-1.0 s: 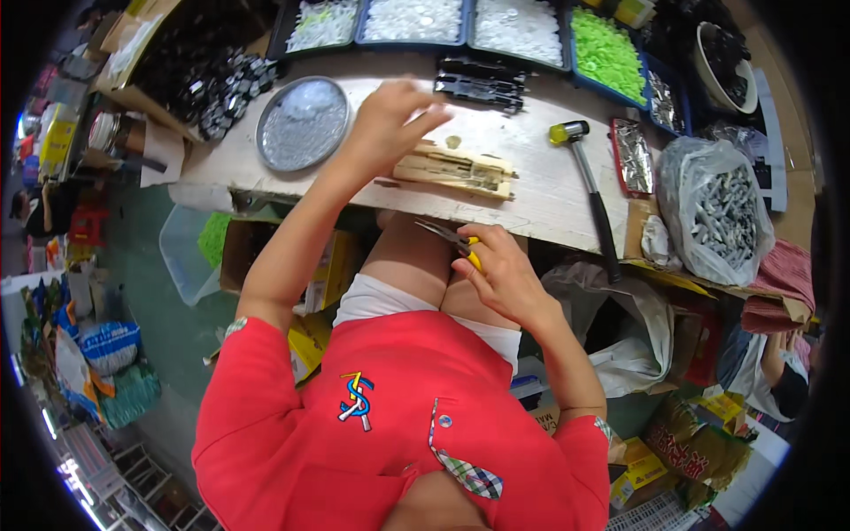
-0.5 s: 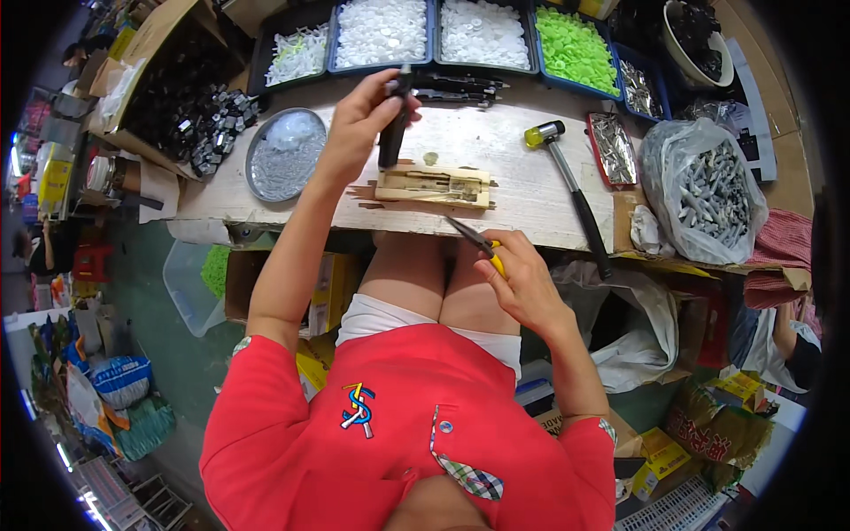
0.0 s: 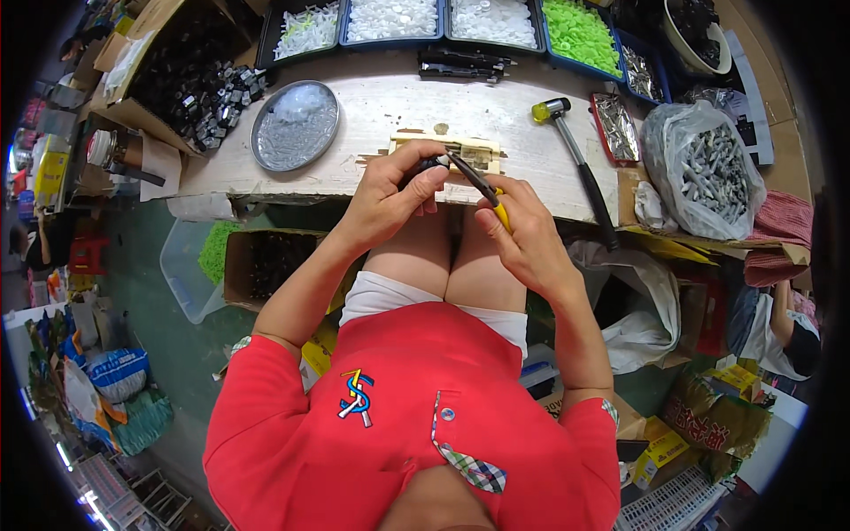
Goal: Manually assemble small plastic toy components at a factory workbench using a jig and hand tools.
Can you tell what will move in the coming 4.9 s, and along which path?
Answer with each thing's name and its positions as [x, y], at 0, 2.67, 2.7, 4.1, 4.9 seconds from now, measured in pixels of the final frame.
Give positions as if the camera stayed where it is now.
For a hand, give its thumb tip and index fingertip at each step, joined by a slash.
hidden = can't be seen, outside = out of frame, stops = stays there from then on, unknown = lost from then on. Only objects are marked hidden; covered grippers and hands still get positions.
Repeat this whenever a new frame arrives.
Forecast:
assembled black toy body: [460, 73] [434, 175] [433, 177] hidden hidden
assembled black toy body: [461, 65] [461, 65] [461, 65] [403, 132] [422, 175]
left hand: [440, 174]/[448, 159] [450, 181]/[449, 164] [448, 184]/[448, 172] [415, 118]/[425, 98] [448, 175]/[444, 149]
right hand: [481, 217]/[492, 210] [475, 230]/[489, 226] [475, 234]/[490, 230] [481, 204]/[490, 197] [476, 215]/[486, 204]

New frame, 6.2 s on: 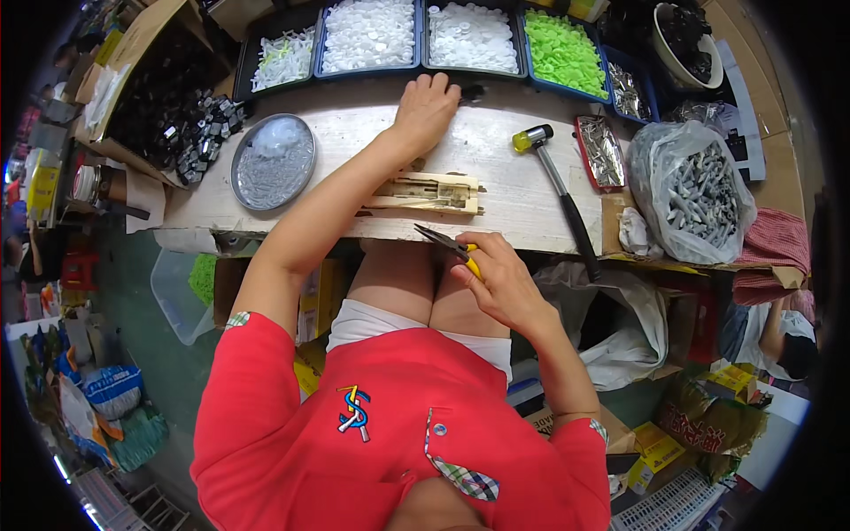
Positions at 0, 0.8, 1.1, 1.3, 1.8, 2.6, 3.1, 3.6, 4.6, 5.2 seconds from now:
yellow-handled pliers: [458, 248] [473, 214] [469, 229] [470, 242] [455, 262] [494, 276] [499, 251] [527, 255] [528, 267] [601, 226]
assembled black toy body: [454, 92] [387, 237] [395, 223] [401, 230] [362, 298] hidden hidden hidden hidden hidden
left hand: [447, 107]/[450, 92] [414, 209]/[425, 177] [424, 214]/[428, 195] [425, 224]/[431, 218] [390, 268]/[398, 269] [289, 308]/[288, 305] [310, 312]/[305, 307] [300, 297]/[294, 289] [326, 308]/[325, 302] [281, 287]/[282, 280]
right hand: [456, 273]/[470, 262] [465, 239]/[472, 221] [460, 255]/[471, 245] [468, 267]/[479, 265] [458, 288]/[467, 272] [484, 293]/[498, 285] [482, 264]/[499, 261] [511, 268]/[529, 264] [515, 278]/[531, 273] [591, 227]/[606, 241]

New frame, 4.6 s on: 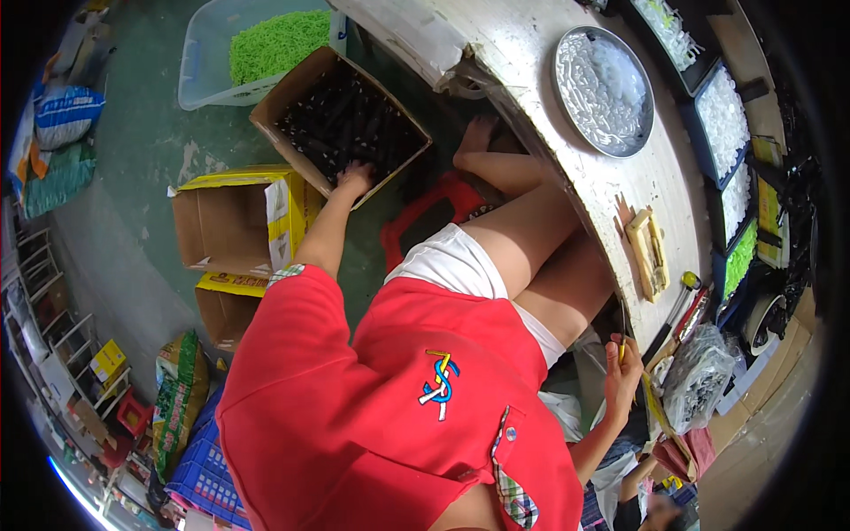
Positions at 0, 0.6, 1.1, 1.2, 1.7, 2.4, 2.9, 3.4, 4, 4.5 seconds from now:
yellow-handled pliers: [622, 342] [674, 363] [685, 353] [689, 357] hidden hidden hidden hidden hidden hidden
left hand: [371, 176]/[371, 168] [369, 132]/[373, 125] [417, 113]/[421, 105] [434, 101]/[440, 92] [515, 0]/outside [476, 11]/[481, 3] [478, 19]/[479, 13] [485, 18]/[488, 13] [493, 20]/[497, 14] [483, 25]/[487, 20]
right hand: [613, 344]/[615, 344] [657, 349]/[649, 359] [658, 330]/[663, 336] [662, 332]/[665, 337] [715, 242]/[718, 241] unknown

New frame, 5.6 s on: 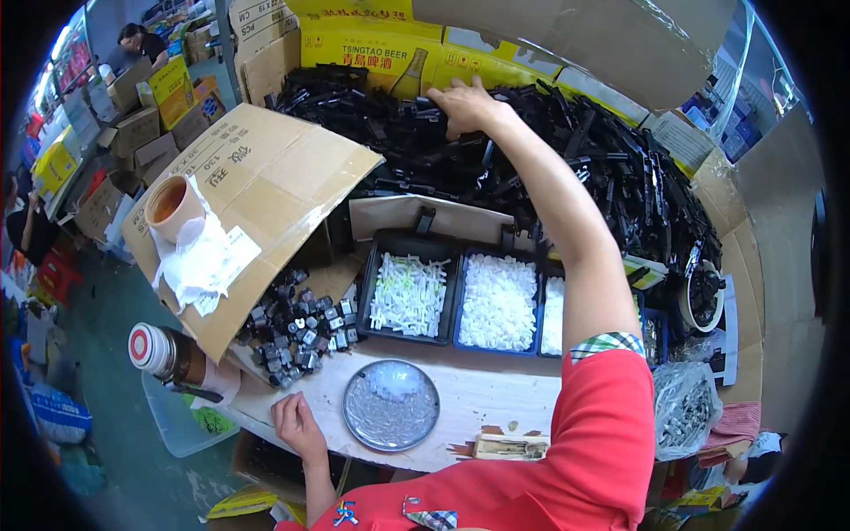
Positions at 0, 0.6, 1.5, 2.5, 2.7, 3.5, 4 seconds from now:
black plastic toy shell: hidden hidden [423, 293] [423, 293] [411, 305] [565, 419] [504, 434]
black plastic toy shell: hidden hidden [434, 175] [431, 274] stops
left hand: [300, 401]/[299, 396] [298, 394]/[298, 389] [296, 393]/[296, 387] [300, 387]/[299, 382] [299, 387]/[298, 382] [294, 382]/[295, 375] [310, 344]/[300, 331]
right hand: [457, 135]/[435, 100] [499, 147]/[466, 108] [519, 172]/[484, 135] [476, 302]/[467, 299] [437, 310]/[429, 304] [573, 409]/[574, 400] [479, 440]/[507, 424]

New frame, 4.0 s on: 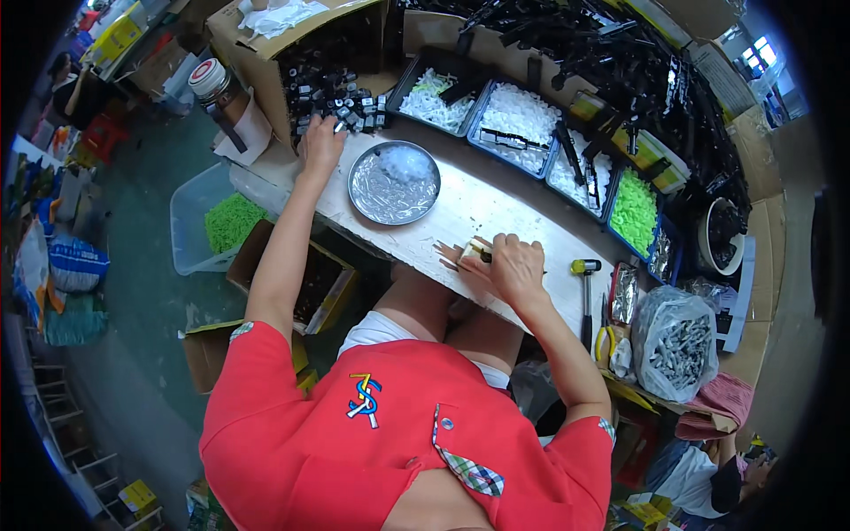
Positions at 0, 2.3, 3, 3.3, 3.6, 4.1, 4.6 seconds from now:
small black and grey block: [337, 126] [480, 256] stops
left hand: [339, 135]/[333, 123] [471, 262]/[484, 248] [475, 244]/[476, 238] [501, 155]/[504, 145] [515, 137]/[521, 126] [515, 147]/[516, 142] [520, 142]/[523, 134]
right hand: [468, 260]/[500, 255] [512, 278]/[516, 267] [517, 277]/[520, 268] [569, 281]/[572, 273] [598, 290]/[601, 284] [622, 289]/[619, 290] [627, 294]/[628, 291]

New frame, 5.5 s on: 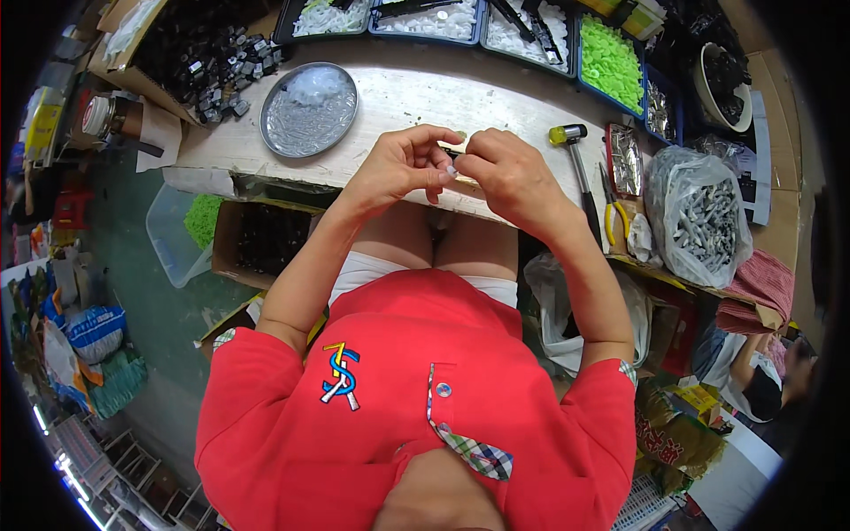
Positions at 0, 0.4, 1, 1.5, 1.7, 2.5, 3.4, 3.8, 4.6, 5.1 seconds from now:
small white plastic gear: [450, 170] [446, 170] [442, 156] [440, 141] [439, 149] hidden hidden hidden hidden hidden
thin metal axle pin: [454, 166] [450, 165] [453, 153] [449, 143] [442, 149] hidden hidden hidden hidden hidden
small white plastic piece: hidden hidden hidden hidden hidden hidden [489, 19] [494, 37] [505, 78] [473, 160]
left hand: [450, 175]/[461, 142] [449, 176]/[457, 143] [437, 161]/[446, 145] [435, 143]/[439, 130] [430, 146]/[433, 133] [477, 72]/[478, 68] [487, 23]/[482, 21] [477, 39]/[489, 39] [500, 68]/[503, 69] [463, 157]/[470, 152]
right hand: [475, 174]/[467, 167] [472, 178]/[458, 165] [465, 156]/[468, 151] [463, 148]/[465, 147] [452, 151]/[454, 151] [534, 160]/[539, 159] [529, 162]/[534, 161] [525, 163]/[527, 161] [541, 136]/[536, 137] [489, 143]/[487, 148]

